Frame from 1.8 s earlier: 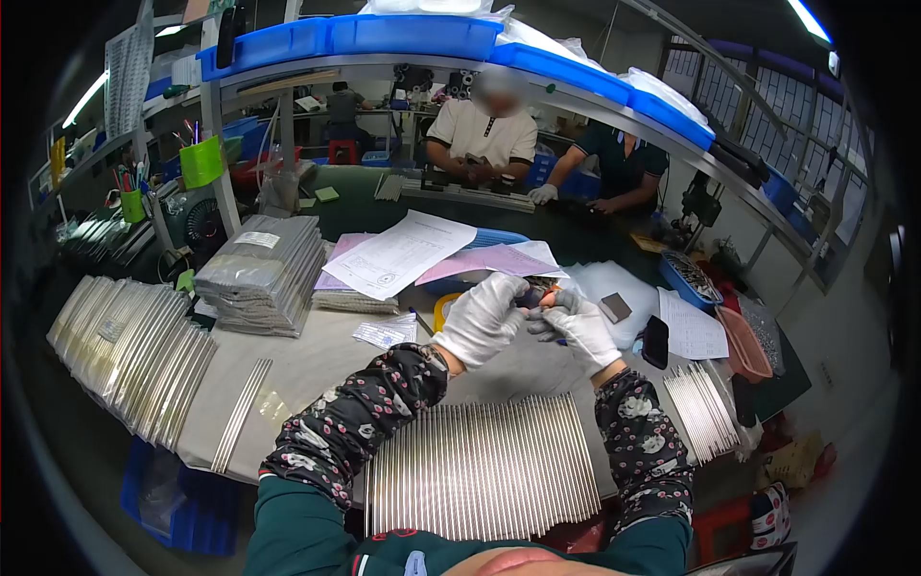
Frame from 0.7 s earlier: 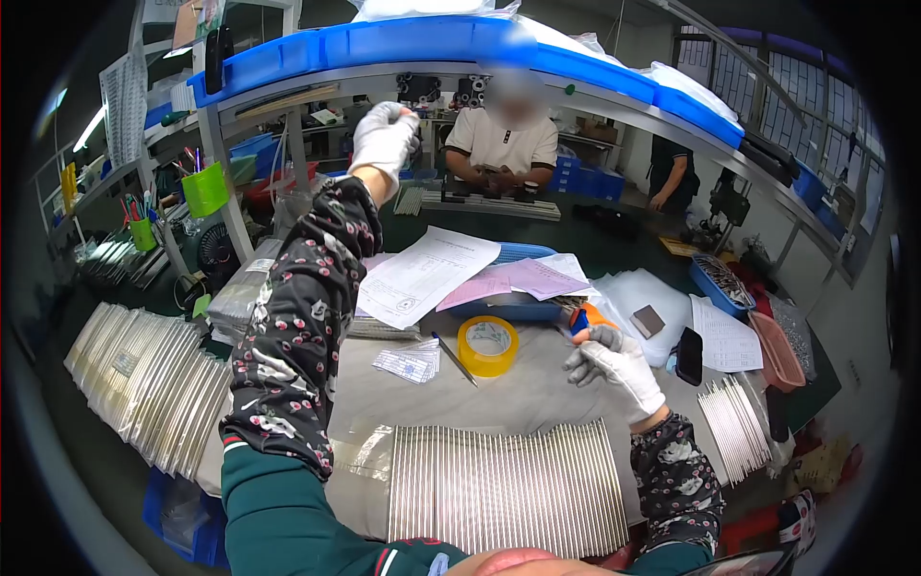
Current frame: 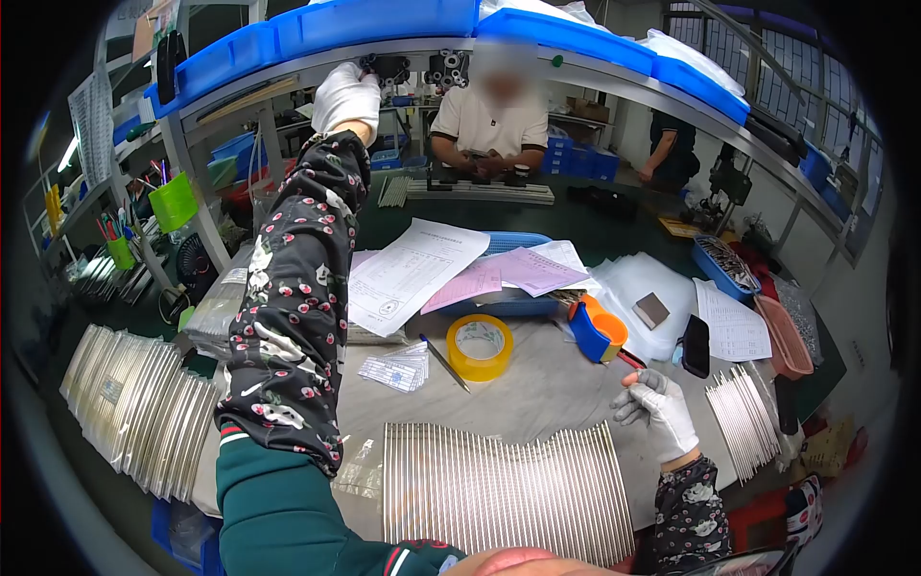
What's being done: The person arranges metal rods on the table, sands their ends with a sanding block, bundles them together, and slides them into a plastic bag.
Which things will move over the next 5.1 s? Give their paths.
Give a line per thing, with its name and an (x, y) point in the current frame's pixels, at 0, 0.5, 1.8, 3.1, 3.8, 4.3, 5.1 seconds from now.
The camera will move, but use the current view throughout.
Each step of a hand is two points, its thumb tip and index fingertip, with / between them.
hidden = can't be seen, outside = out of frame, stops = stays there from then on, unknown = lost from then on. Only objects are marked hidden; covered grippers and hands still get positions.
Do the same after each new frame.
bunch of metal rods: (455, 490) (450, 535) (406, 542) outside outside outside outside
bunch of metal rods: (576, 497) (576, 497) (576, 497) (598, 536) (589, 562) (605, 558) (620, 550)
left hand: (370, 76)/(357, 82) outside/(419, 542) outside outside/(625, 553) (643, 551)/(685, 503) (646, 490)/(668, 458) (668, 549)/(699, 512)
right hand: (635, 381)/(627, 382) (657, 520)/(669, 512) outside outside outside/(677, 570) outside/(720, 575) (718, 506)/(726, 489)

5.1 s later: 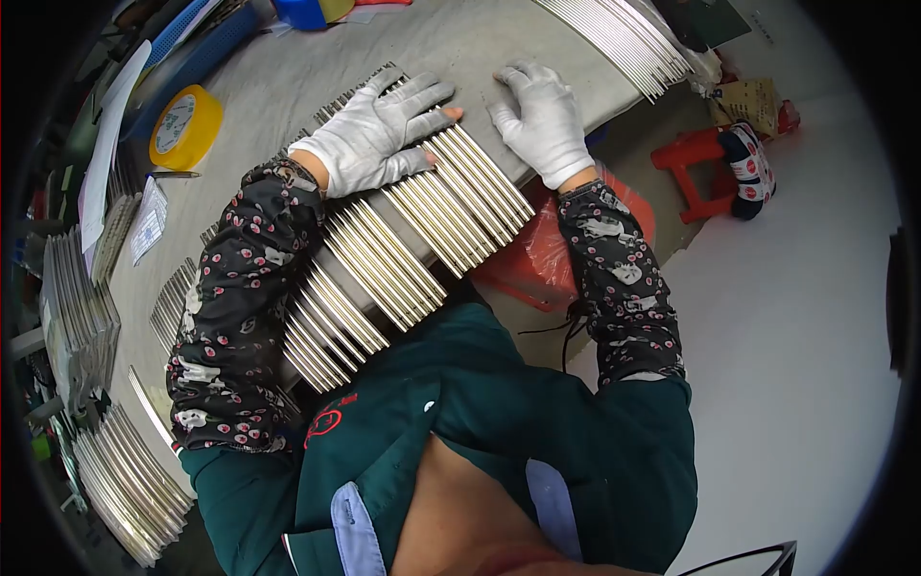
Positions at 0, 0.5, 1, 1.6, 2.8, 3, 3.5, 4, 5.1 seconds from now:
brown sanding block: hidden hidden hidden hidden outside outside (512, 81) (534, 85) (533, 195)
bunch of metal rods: (432, 187) (443, 183) (415, 174) (384, 166) stops
single metal rod: hidden hidden hidden (471, 155) (408, 123) (406, 119) (439, 129) (448, 124) (447, 118)
left hand: (433, 159)/(457, 106) (458, 148)/(482, 98) unknown
right hand: (496, 97)/(501, 78) (500, 101)/(506, 81) (495, 100)/(501, 80) (499, 104)/(504, 82) outside outside (563, 99)/(537, 79) (528, 108)/(547, 70) (532, 231)/(521, 182)

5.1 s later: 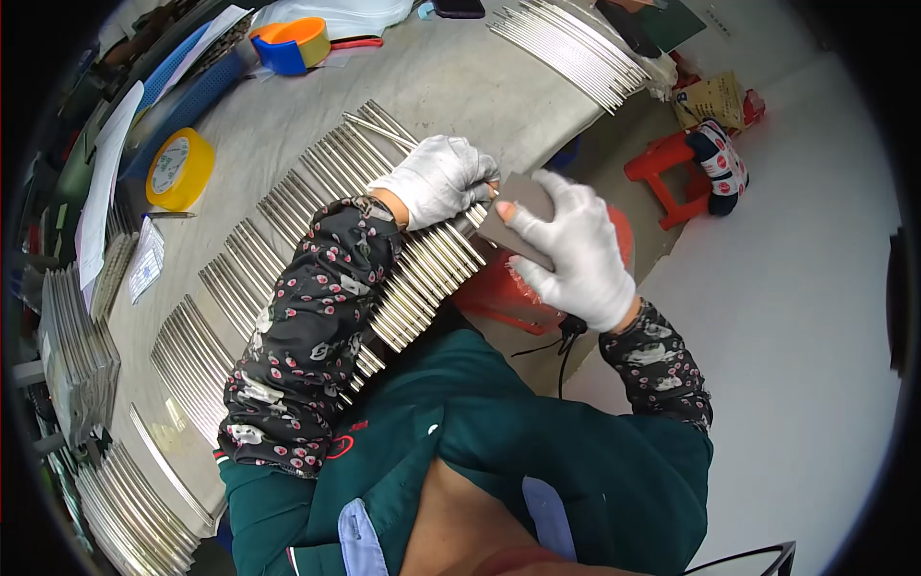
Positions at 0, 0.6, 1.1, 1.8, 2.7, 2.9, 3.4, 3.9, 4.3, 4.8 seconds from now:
brown sanding block: (520, 219) (570, 171) (563, 169) (486, 97) (509, 101) stops
bunch of metal rods: (242, 314) (242, 314) (242, 314) (242, 314) (242, 314) (242, 314) (305, 344) (285, 360) (268, 366) (243, 406)
bunch of metal rods: (377, 202) (377, 202) (377, 202) (377, 202) (396, 202) (423, 202) (422, 196) (427, 194) (403, 186) (403, 186)
left hand: (484, 186)/(482, 180) (479, 188)/(478, 179) (476, 181)/(473, 178) (456, 213)/(470, 189) (472, 180)/(487, 137) (406, 195)/(429, 134) (369, 227)/(379, 168) (354, 240)/(352, 160) (290, 322)/(281, 253) (265, 235)/(258, 186)
right hand: (523, 251)/(509, 208) (565, 197)/(567, 155) (563, 197)/(559, 153) (463, 120)/(488, 80) (487, 270)/(491, 269) (486, 269)/(491, 269) (462, 313)/(462, 309) (435, 355)/(420, 341) (406, 417)/(392, 407) (375, 417)/(341, 409)

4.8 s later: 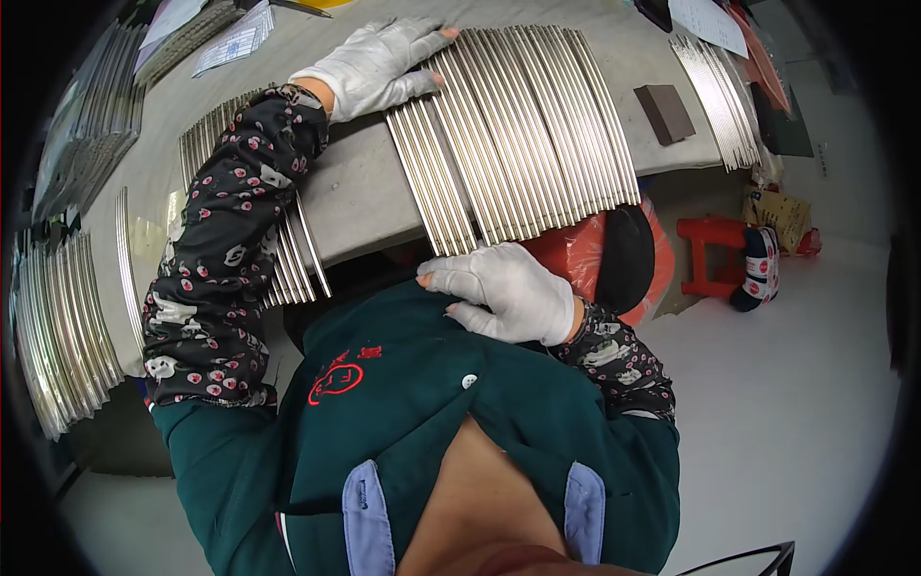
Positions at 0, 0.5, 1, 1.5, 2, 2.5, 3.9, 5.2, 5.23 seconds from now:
bunch of metal rods: (295, 230) (269, 236) (257, 232) (296, 149) (265, 148) (305, 144) (235, 158) (244, 209) (245, 213)
bunch of metal rods: (547, 132) (547, 132) (547, 132) (547, 132) (521, 127) (524, 126) (518, 97) stops
left hand: (436, 73)/(459, 29) (380, 88)/(405, 25) (308, 161)/(316, 92) (184, 215)/(178, 126) (291, 264)/(327, 143) (287, 229)/(304, 134) (205, 99)/(199, 58) (208, 152)/(198, 97) (210, 155)/(200, 100)
right hand: (456, 310)/(427, 283) (448, 314)/(425, 293) (342, 350)/(320, 338) (345, 334)/(316, 312) (465, 130)/(466, 66) (355, 174)/(328, 109) (219, 101)/(228, 43) (212, 151)/(219, 83) (214, 155)/(223, 86)

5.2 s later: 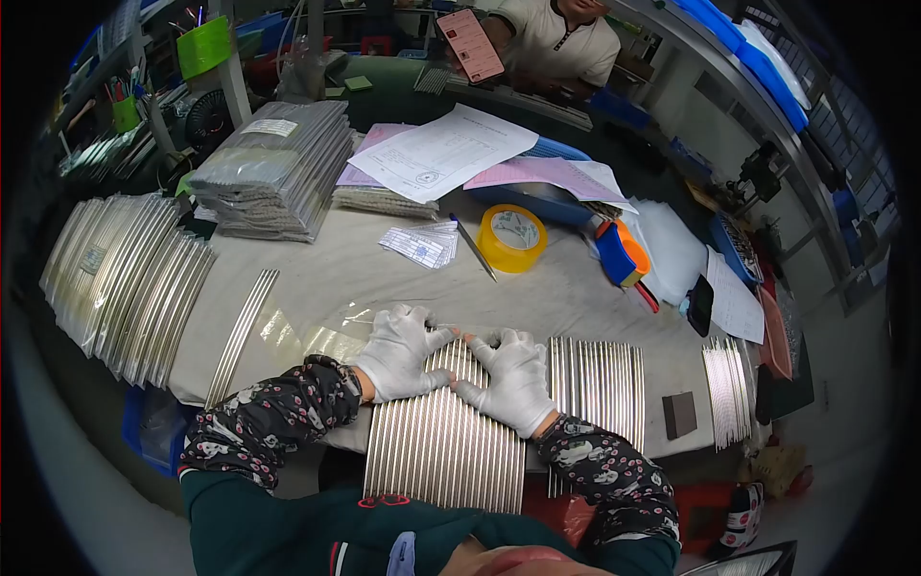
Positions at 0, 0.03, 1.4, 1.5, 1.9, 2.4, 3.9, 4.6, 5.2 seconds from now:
bunch of metal rods: (449, 426) (448, 429) (489, 453) (509, 460) (474, 303) (454, 383) (437, 394) (451, 390) (451, 390)
bunch of metal rods: (597, 403) (597, 403) (597, 403) (597, 403) (597, 403) (597, 403) (596, 417) (582, 421) (583, 432)
left hand: (449, 379)/(450, 330) (449, 382)/(451, 333) (507, 499)/(534, 498) (523, 497)/(563, 482) (507, 371)/(516, 274) (476, 341)/(466, 324) (502, 473)/(537, 436) (564, 458)/(628, 433) (589, 483)/(625, 484)
right hand: (454, 382)/(472, 336) (455, 386)/(473, 340) (502, 521)/(476, 528) (575, 496)/(492, 501) (465, 403)/(468, 338) (437, 434)/(433, 432) (653, 464)/(661, 451) (627, 467)/(600, 473) (621, 497)/(589, 517)

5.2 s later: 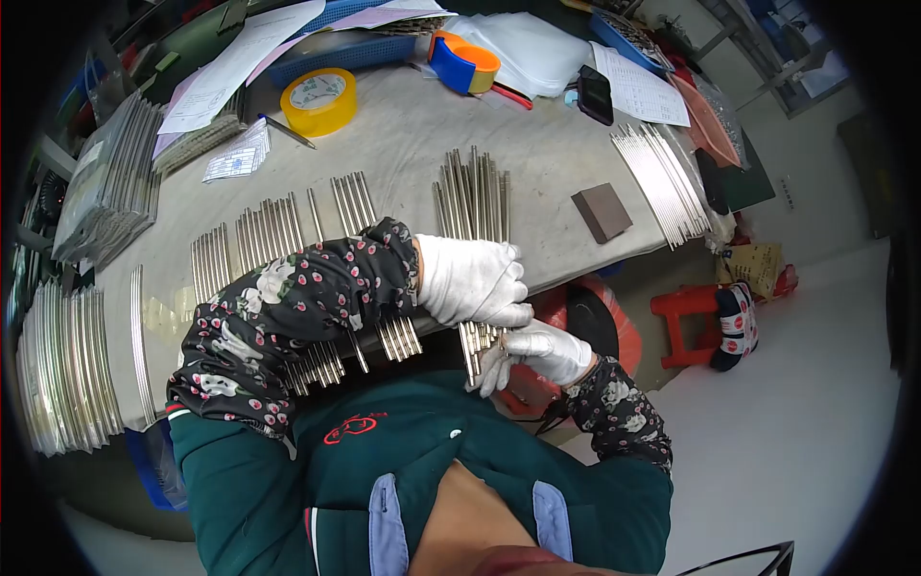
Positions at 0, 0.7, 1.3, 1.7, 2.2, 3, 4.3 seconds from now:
bunch of metal rods: (302, 259) (302, 259) (302, 259) (302, 259) (302, 259) (302, 259) (319, 315)
bunch of metal rods: (478, 266) (420, 117) (421, 234) (381, 252) (409, 238) (437, 256) (423, 250)
left hand: (469, 327)/(520, 316) (452, 111)/(445, 71) (360, 279)/(355, 259) (405, 300)/(429, 232) (428, 299)/(461, 232) (424, 201)/(431, 151) (353, 217)/(359, 171)
right hand: (502, 338)/(482, 375) (395, 214)/(406, 181) (412, 281)/(416, 255) (411, 292)/(429, 247) (469, 243)/(477, 192) (462, 333)/(460, 243) (403, 392)/(367, 378)

